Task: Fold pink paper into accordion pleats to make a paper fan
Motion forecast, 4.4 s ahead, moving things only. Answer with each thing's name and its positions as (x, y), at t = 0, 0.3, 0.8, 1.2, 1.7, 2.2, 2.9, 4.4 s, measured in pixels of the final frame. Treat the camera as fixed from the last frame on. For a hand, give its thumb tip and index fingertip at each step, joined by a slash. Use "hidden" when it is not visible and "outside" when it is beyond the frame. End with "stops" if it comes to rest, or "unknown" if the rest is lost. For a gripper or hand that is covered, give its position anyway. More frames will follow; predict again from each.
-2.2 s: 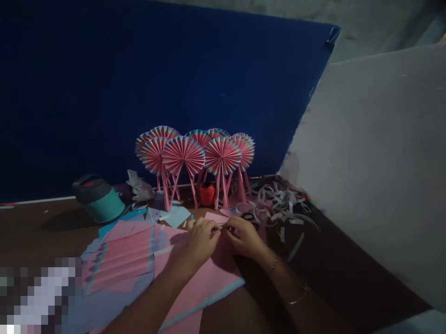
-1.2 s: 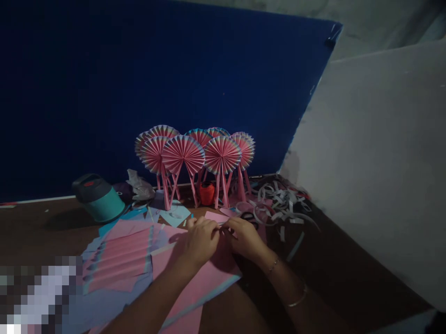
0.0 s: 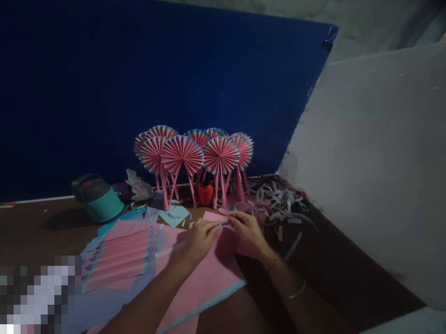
pink paper sheet with blue border: (201, 278) (201, 277) (201, 277) (200, 277) (196, 267) (209, 252) stops
white tape backing strip: hidden hidden hidden hidden (194, 236) (205, 220) stops
left hand: (217, 227)/(221, 224) (217, 223)/(219, 225) (214, 220)/(214, 225) (199, 209)/(201, 219) (190, 188)/(188, 196) (193, 177)/(191, 178) (167, 220)/(171, 223) (169, 220)/(171, 230)
right hand: (229, 217)/(225, 217) (222, 226)/(215, 219) (226, 229)/(211, 218) (224, 229)/(216, 223) (222, 238)/(214, 235) (230, 222)/(230, 222) (233, 221)/(234, 220) (234, 222)/(233, 221)

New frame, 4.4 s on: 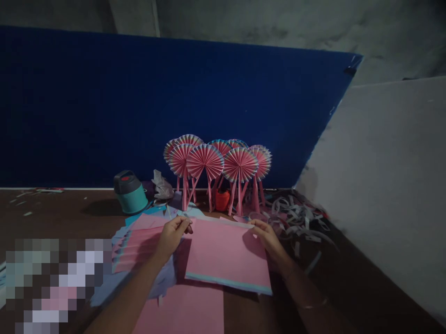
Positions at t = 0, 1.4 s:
left hand: (190, 218)/(191, 228) (193, 222)/(193, 212)

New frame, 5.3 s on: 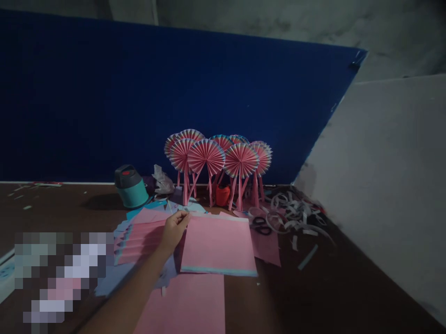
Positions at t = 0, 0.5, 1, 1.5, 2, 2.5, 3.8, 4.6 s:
pink paper sheet with blue border: (219, 245) (225, 249) (226, 252) (220, 251) (221, 255) (223, 257) (223, 258) (225, 260)
white tape backing strip: (219, 217) (224, 221) (226, 222) (215, 220) (219, 226) (220, 227) hidden hidden
left hand: (193, 216)/(191, 219) (199, 220)/(198, 221) (200, 221)/(199, 224) (201, 220)/(199, 225) (201, 224)/(201, 228) (202, 225)/(200, 228) (205, 225)/(202, 229) (208, 227)/(203, 229)

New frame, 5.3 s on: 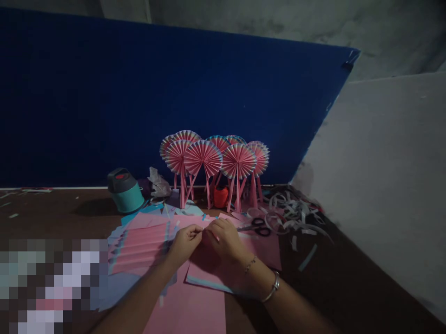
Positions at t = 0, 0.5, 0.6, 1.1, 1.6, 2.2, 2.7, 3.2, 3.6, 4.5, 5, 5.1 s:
pink paper sheet with blue border: (224, 264) (224, 265) (224, 265) (226, 257) (222, 268) (233, 287) stops
black-handled scissors: (255, 226) (255, 226) (255, 226) (255, 226) (255, 226) (255, 226) (255, 226) (255, 226) (250, 228) (249, 222) (242, 219) (242, 220)
white tape backing strip: hidden hidden hidden (224, 216) (308, 203) hidden hidden hidden hidden hidden hidden hidden
left hand: (203, 235)/(205, 235) (203, 236)/(206, 236) (203, 235)/(206, 235) (201, 226)/(197, 232) (199, 232)/(194, 238) (192, 257)/(190, 255) (190, 235)/(189, 236) (168, 220)/(172, 217) (177, 235)/(179, 238) (179, 213)/(180, 213) (172, 207)/(173, 206) (175, 201)/(173, 200)
right hand: (208, 231)/(206, 235) (208, 233)/(206, 236) (208, 233)/(206, 237) (233, 209)/(232, 212) (321, 201)/(316, 199) (278, 208)/(275, 209) (262, 226)/(260, 224) (269, 223)/(259, 220) (262, 228)/(249, 222) (247, 225)/(239, 221) (239, 225)/(234, 222) (236, 225)/(233, 225)

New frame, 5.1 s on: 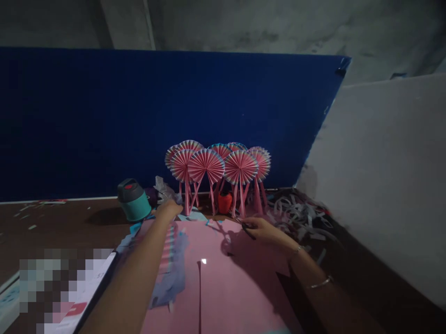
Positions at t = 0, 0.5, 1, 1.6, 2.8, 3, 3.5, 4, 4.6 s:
black-handled scissors: (245, 225) (247, 233) (231, 235) (245, 224) (238, 234) (236, 235) (231, 238) (233, 236) (234, 232)
lavender paper piece: hidden (160, 224) (209, 225) (234, 202) (217, 210) (205, 225) (208, 228) (220, 237) (222, 236)
left hand: (181, 208)/(179, 208) (165, 216)/(168, 215) (200, 212)/(208, 205) (212, 186)/(196, 184) (223, 216)/(219, 223) (204, 220)/(202, 223) (211, 227)/(207, 223) (217, 234)/(214, 235) (216, 233)/(211, 222)
right hand: (241, 231)/(238, 231) (241, 243)/(238, 232) (222, 236)/(220, 225) (246, 226)/(242, 214) (231, 234)/(230, 224) (227, 239)/(227, 230) (221, 245)/(223, 234) unknown

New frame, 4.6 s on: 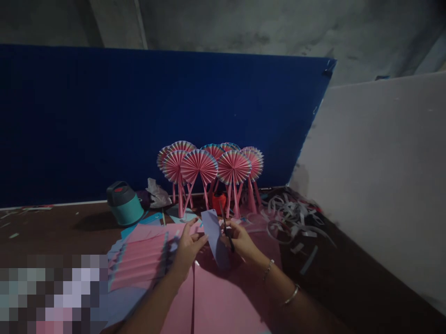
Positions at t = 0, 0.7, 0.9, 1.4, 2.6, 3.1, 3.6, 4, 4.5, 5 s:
black-handled scissors: (227, 233) (224, 239) (221, 240) (221, 241) hidden hidden (231, 237) (222, 236) stops
lavender paper piece: (215, 238) (192, 220) (185, 218) (186, 219) (236, 239) (235, 240) (199, 201) (196, 224) (198, 227) (192, 227)
left hand: (209, 234)/(204, 223) (187, 221)/(186, 226) (182, 219)/(180, 222) (183, 220)/(181, 224) (225, 242)/(222, 245) (227, 246)/(223, 249) (195, 200)/(191, 204) (194, 222)/(192, 226) (195, 226)/(194, 227) (197, 228)/(196, 230)
right hand: (218, 239)/(222, 231) (216, 241)/(215, 236) (215, 247)/(214, 243) (214, 248)/(217, 240) (224, 236)/(225, 230) unknown

